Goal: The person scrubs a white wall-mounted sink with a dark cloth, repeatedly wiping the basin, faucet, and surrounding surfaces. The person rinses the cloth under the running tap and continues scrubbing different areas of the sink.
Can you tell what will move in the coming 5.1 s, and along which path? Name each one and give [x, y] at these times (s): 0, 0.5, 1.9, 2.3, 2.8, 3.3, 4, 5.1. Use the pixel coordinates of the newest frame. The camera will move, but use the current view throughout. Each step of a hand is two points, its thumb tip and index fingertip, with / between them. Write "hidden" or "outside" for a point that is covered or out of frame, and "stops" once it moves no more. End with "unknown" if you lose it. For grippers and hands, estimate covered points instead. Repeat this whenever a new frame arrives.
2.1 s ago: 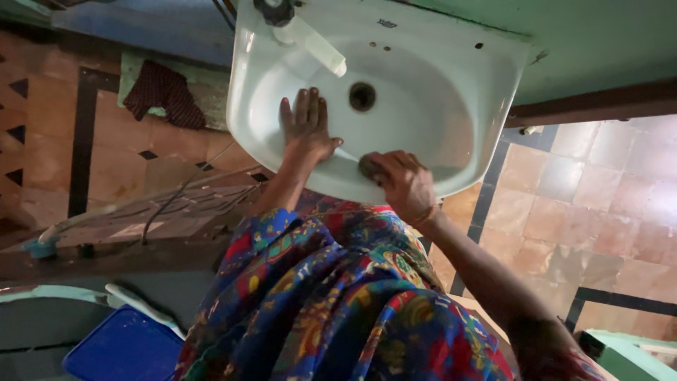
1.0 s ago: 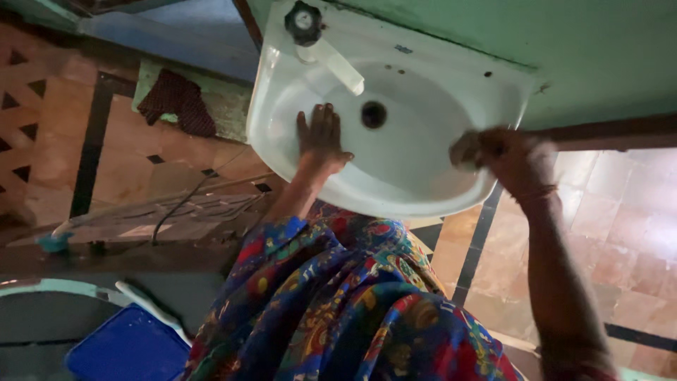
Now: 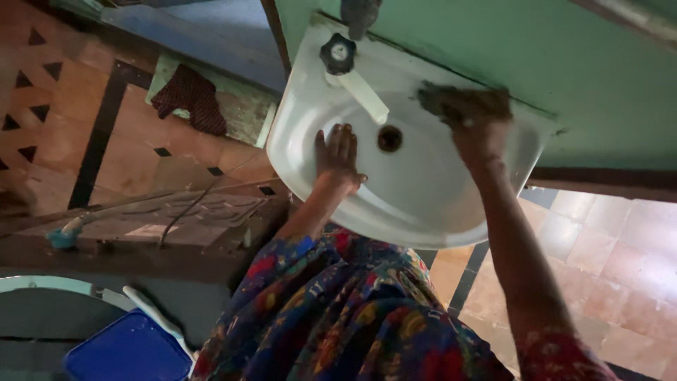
dark cleaning cloth: [440, 101] [375, 65] [473, 121] [507, 166] [515, 145] [504, 106] [503, 137] [474, 124]
right hand: [438, 109]/[438, 97] [371, 80]/[366, 71] [483, 127]/[484, 117] [505, 181]/[529, 177] [514, 165]/[534, 152] [511, 115]/[517, 102] [510, 148]/[514, 137] [490, 130]/[498, 127]

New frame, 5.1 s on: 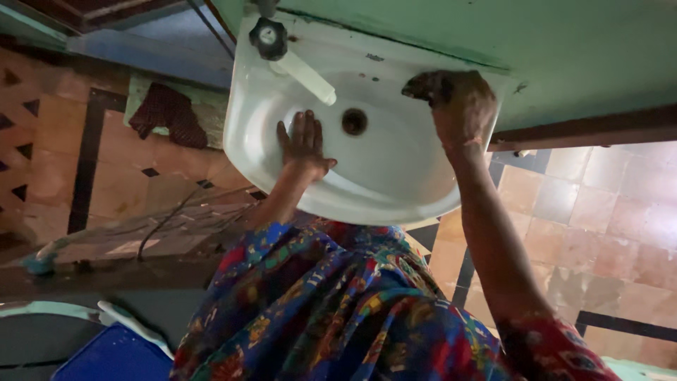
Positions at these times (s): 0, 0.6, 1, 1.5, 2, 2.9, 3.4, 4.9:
dark cleaning cloth: [424, 87] [402, 197] [353, 140] [350, 145] [315, 116] [314, 139] [333, 136] [334, 115]
black tap knob: [269, 38] [269, 38] [269, 38] [269, 38] [269, 38] [269, 38] [257, 46] [262, 52]
left hand: [335, 159]/[317, 120] [333, 160]/[315, 120] [336, 124]/[352, 108] [349, 116]/[348, 131] [325, 107]/[318, 125] [321, 106]/[321, 116] [343, 117]/[340, 101] [346, 121]/[338, 106]
right hand: [441, 89]/[448, 85] [407, 196]/[407, 183] [358, 147]/[356, 123] [370, 146]/[373, 118] [365, 95]/[344, 91] [259, 78]/[260, 23] [259, 67]/[266, 32] [279, 69]/[258, 33]

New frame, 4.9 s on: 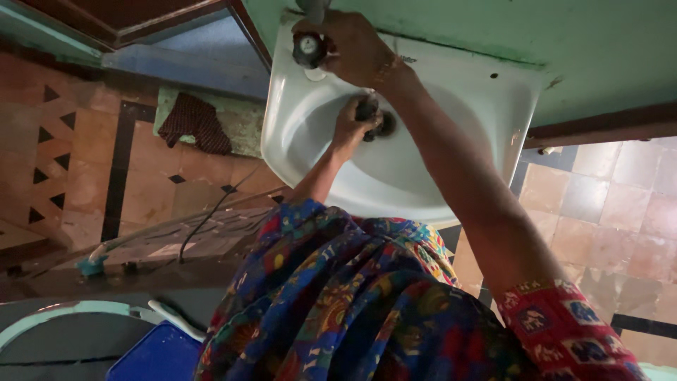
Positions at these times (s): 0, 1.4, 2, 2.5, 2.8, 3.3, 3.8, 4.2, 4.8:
dark cleaning cloth: [367, 112] [370, 113] [373, 113] [363, 125] [382, 112] [390, 104] [380, 115] [381, 114] [386, 119]
left hand: [379, 118]/[371, 103] [356, 96]/[353, 96] [351, 95]/[354, 92] [353, 99]/[352, 83] [348, 96]/[349, 90] [352, 104]/[346, 93] [344, 103]/[369, 104] [343, 104]/[373, 103] [370, 113]/[382, 110]
right hand: [323, 64]/[306, 30] [385, 108]/[388, 99] [403, 85]/[390, 84] [371, 115]/[367, 108] [414, 92]/[404, 88] [418, 103]/[409, 72] [357, 118]/[364, 95] [355, 134]/[362, 102] [391, 106]/[397, 92]

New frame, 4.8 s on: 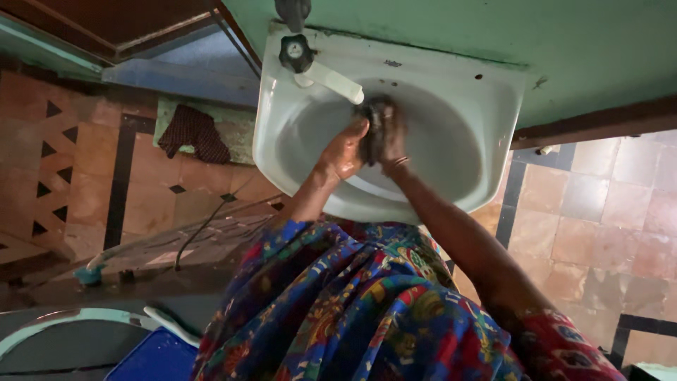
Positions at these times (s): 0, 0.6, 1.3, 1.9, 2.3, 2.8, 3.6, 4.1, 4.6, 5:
dark cleaning cloth: [373, 127] [366, 130] [376, 118] [370, 125] [369, 125] [358, 121] [358, 123] [352, 123] stops
left hand: [357, 122]/[369, 118] [335, 107]/[350, 119] [359, 98]/[361, 108] [346, 95]/[353, 101] [349, 98]/[354, 102] [346, 119]/[344, 103] [344, 109]/[357, 106] [330, 102]/[353, 100] [332, 103]/[359, 101] [341, 105]/[360, 105]
right hand: [378, 115]/[384, 100] [400, 97]/[384, 98] [363, 111]/[362, 116] [363, 114]/[359, 119] [367, 112]/[365, 108] [374, 101]/[364, 96] [359, 104]/[353, 101] [354, 121]/[354, 105] [364, 101]/[360, 97] [357, 132]/[360, 108]

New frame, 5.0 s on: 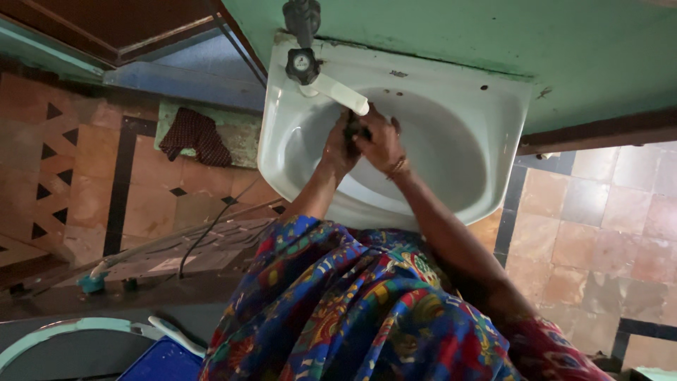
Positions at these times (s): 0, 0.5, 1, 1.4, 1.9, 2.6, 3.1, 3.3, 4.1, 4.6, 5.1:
dark cleaning cloth: [355, 128] [370, 142] [364, 142] [365, 132] [367, 118] [366, 132] [352, 142] [367, 130] [375, 139] [414, 126] [400, 114]
left hand: [344, 109]/[363, 110] [370, 123]/[367, 109] [360, 108]/[366, 113] [358, 110]/[367, 107] [350, 113]/[361, 109] [351, 113]/[363, 113] [326, 120]/[355, 107] [337, 122]/[358, 106] [345, 122]/[362, 114] [338, 121]/[347, 115] [334, 121]/[348, 118]
right hand: [360, 137]/[362, 113] [359, 121]/[358, 118] [321, 86]/[307, 53] [293, 78]/[296, 59] [291, 58]/[293, 45] [390, 112]/[387, 100] [349, 132]/[353, 114] [371, 120]/[372, 108] [390, 119]/[376, 121] [419, 117]/[420, 96] [397, 73]/[390, 99]

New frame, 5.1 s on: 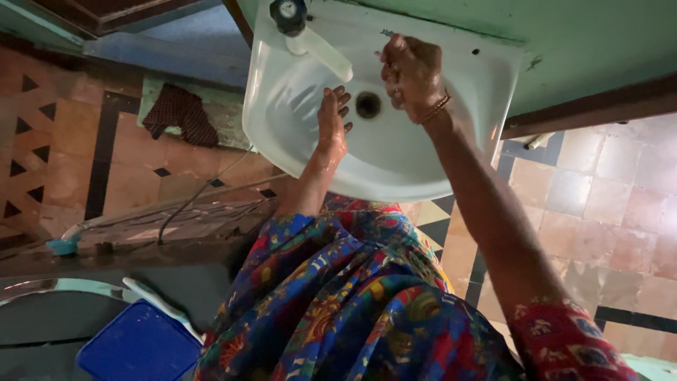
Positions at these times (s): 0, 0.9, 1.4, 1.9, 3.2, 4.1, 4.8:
dark cleaning cloth: [398, 76] [402, 51] [386, 95] [390, 100] [375, 148] [380, 159] [368, 162]
left hand: [327, 90]/[342, 89] [353, 104]/[355, 101] [370, 111]/[373, 96] [386, 118]/[383, 104] [367, 151]/[368, 140] [370, 169]/[359, 163] [354, 174]/[356, 153]
right hand: [397, 29]/[387, 60] outside/[418, 43] [391, 78]/[389, 61] [399, 102]/[404, 81] [385, 156]/[381, 144] [389, 171]/[381, 163] [375, 173]/[371, 166]

